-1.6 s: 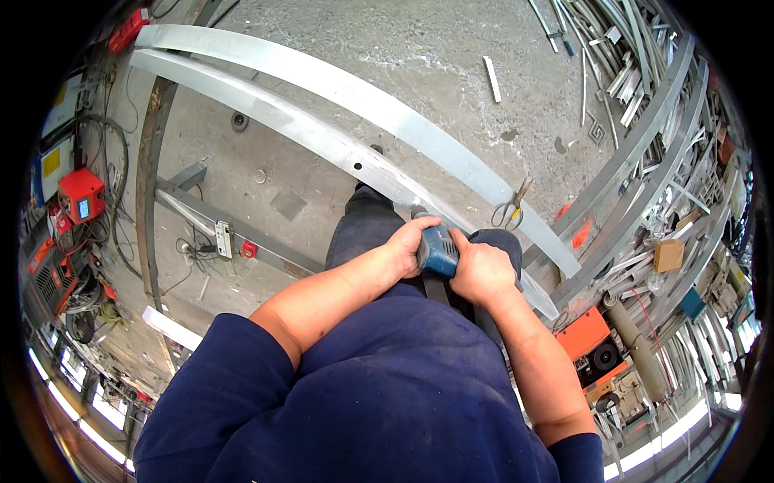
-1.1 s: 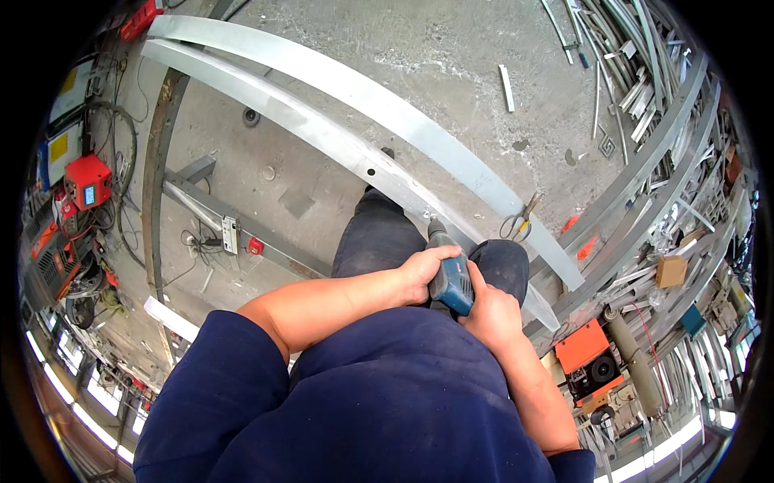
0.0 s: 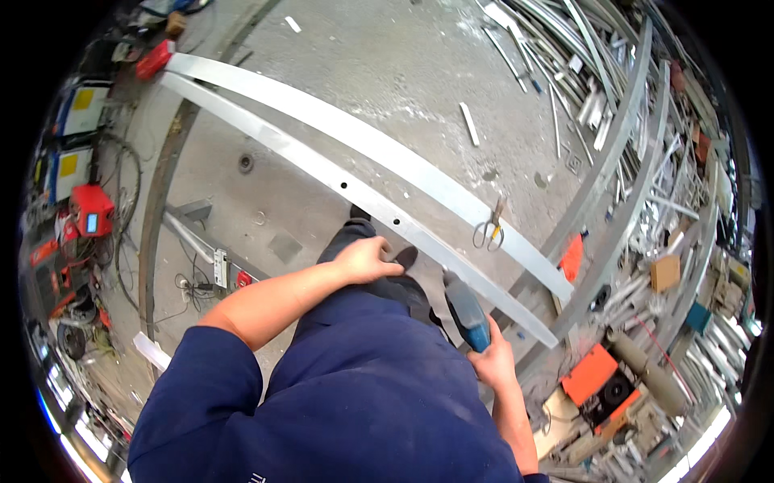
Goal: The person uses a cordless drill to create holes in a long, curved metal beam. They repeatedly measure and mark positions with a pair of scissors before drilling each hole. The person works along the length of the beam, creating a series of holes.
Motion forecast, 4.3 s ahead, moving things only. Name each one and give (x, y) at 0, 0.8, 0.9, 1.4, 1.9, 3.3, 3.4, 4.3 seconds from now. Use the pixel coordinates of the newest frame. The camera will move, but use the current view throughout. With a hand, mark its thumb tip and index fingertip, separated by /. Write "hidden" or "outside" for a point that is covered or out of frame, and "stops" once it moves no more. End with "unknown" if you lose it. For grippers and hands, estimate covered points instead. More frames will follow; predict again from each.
blue and gray power drill: (467, 310) (444, 374) (425, 387) (399, 386) (410, 391) (432, 271) (424, 267) (377, 257)
long silver beam with drilled holes: (370, 202) (371, 201) (369, 204) (358, 231) (376, 231) (337, 205) stops
left hand: (398, 272)/(385, 256) (319, 196)/(340, 162) (315, 184)/(340, 156) (293, 200)/(306, 195) (307, 191)/(316, 180) (282, 287)/(274, 283) (309, 273)/(298, 267) (385, 243)/(386, 253)
right hand: (471, 353)/(486, 314) (432, 396)/(443, 387) (413, 408)/(422, 401) (384, 409)/(396, 399) (394, 415)/(408, 405) (437, 303)/(449, 272) (432, 299)/(444, 265) (396, 296)/(395, 254)

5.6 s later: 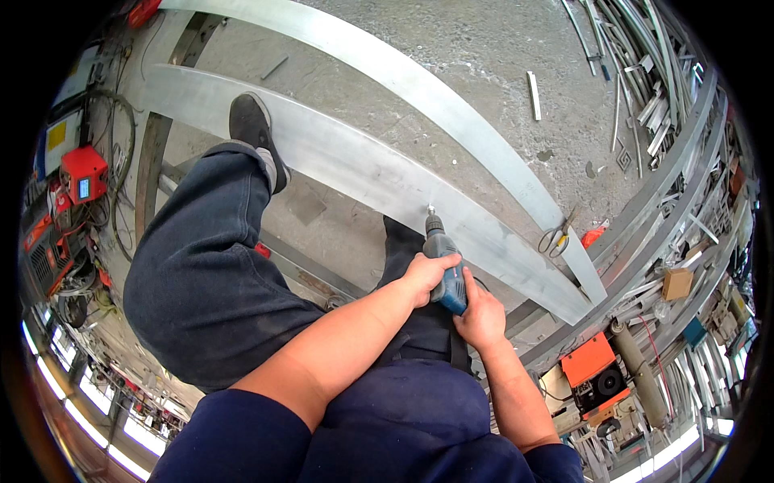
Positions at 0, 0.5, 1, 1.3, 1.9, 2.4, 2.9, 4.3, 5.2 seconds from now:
blue and gray power drill: (445, 268) (443, 256) (434, 259) (439, 261) (431, 263) (455, 269) (449, 260) (452, 246) (445, 251)
left hand: (457, 254)/(444, 259) (451, 232)/(453, 244) (444, 238)/(448, 251) (447, 245)/(446, 254) (442, 246)/(442, 255) (464, 251)/(462, 261) (457, 240)/(455, 251) (455, 220)/(459, 233) (455, 226)/(458, 242)
right hand: (461, 315)/(468, 267) (456, 300)/(468, 249) (443, 306)/(459, 255) (445, 311)/(463, 260) (437, 313)/(456, 262) (467, 320)/(479, 266) (466, 308)/(473, 254) (469, 285)/(471, 237) (463, 292)/(466, 242)

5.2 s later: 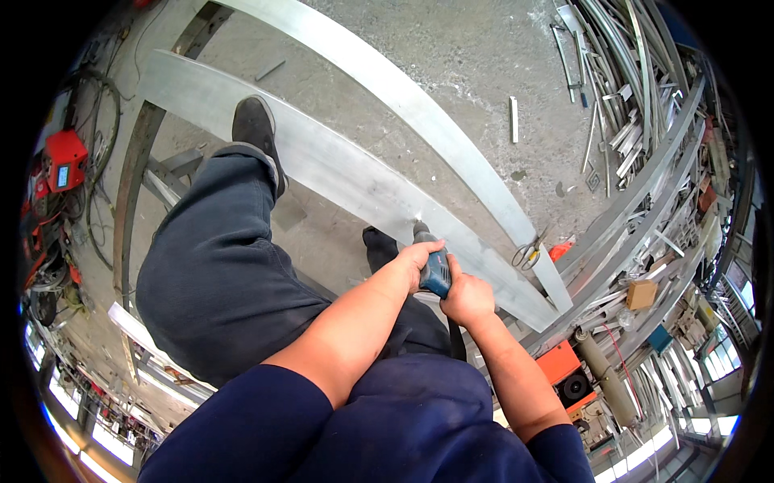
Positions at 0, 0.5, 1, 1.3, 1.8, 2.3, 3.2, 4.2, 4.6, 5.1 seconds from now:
right hand: (450, 301)/(453, 256) (452, 297)/(454, 256) (457, 290)/(458, 248) (456, 290)/(458, 248) (451, 302)/(454, 259) (450, 304)/(454, 260) (460, 287)/(458, 245) (453, 296)/(455, 252) (452, 295)/(455, 247) (448, 300)/(459, 256)

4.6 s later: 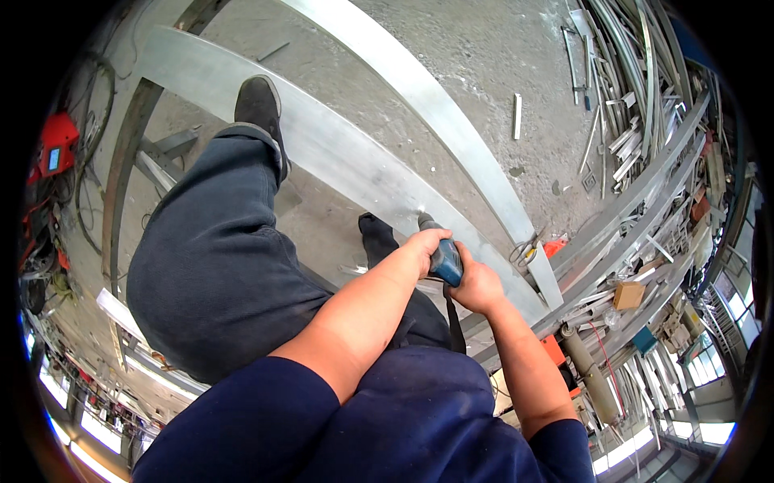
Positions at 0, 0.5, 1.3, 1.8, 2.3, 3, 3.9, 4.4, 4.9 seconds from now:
right hand: (453, 290)/(459, 242) (449, 294)/(462, 251) (460, 289)/(459, 247) (463, 284)/(459, 243) (478, 270)/(466, 234) (471, 280)/(463, 241) (462, 283)/(457, 247) (473, 273)/(460, 236) (474, 268)/(461, 233)

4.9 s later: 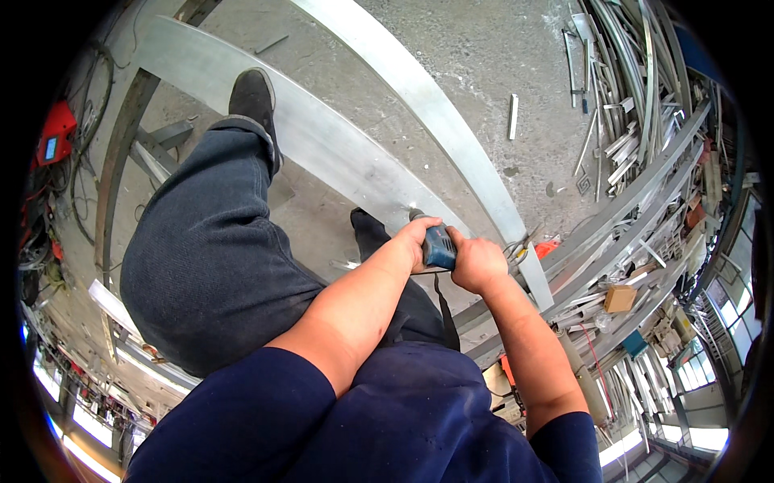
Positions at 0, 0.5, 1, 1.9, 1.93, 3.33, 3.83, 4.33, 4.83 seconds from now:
right hand: (464, 266)/(452, 230) (463, 270)/(453, 232) (464, 269)/(453, 231) (464, 270)/(453, 232) (464, 270)/(453, 232) (457, 279)/(448, 239) stops

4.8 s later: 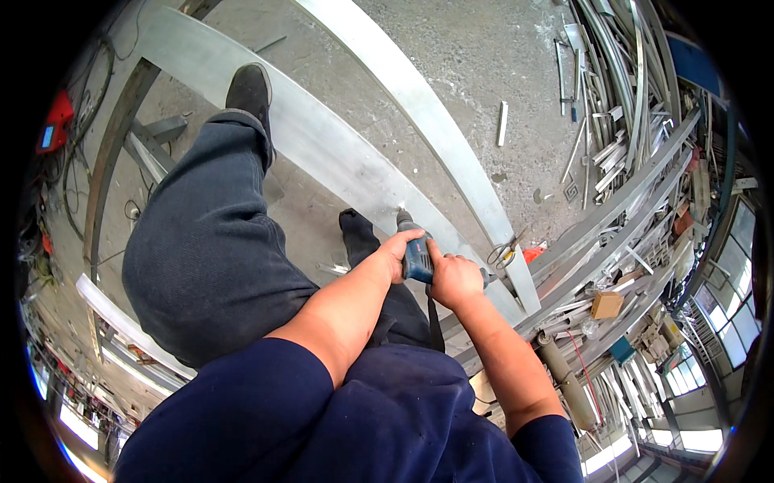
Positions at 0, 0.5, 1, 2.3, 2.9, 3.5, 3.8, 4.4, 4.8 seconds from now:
blue and gray power drill: (416, 254) (414, 255) (416, 255) (431, 258) (416, 274) (392, 282) (372, 290) (403, 311) (408, 320)
scissors with yellow handle band: (508, 251) (508, 251) (508, 251) (508, 251) (508, 251) (509, 249) (509, 243) (521, 287) (545, 354)
left hand: (422, 229)/(427, 242) (422, 230)/(427, 243) (422, 230)/(427, 244) (439, 233)/(438, 246) (436, 266)/(422, 257) (393, 319)/(391, 263) (377, 329)/(367, 271) (404, 350)/(400, 285) (409, 354)/(406, 296)
right hand: (442, 278)/(434, 242) (441, 279)/(433, 244) (442, 280)/(434, 243) (449, 291)/(450, 246) (409, 324)/(437, 275) (495, 246)/(503, 254) (494, 241)/(502, 249) (489, 289)/(495, 273) (489, 362)/(525, 317)

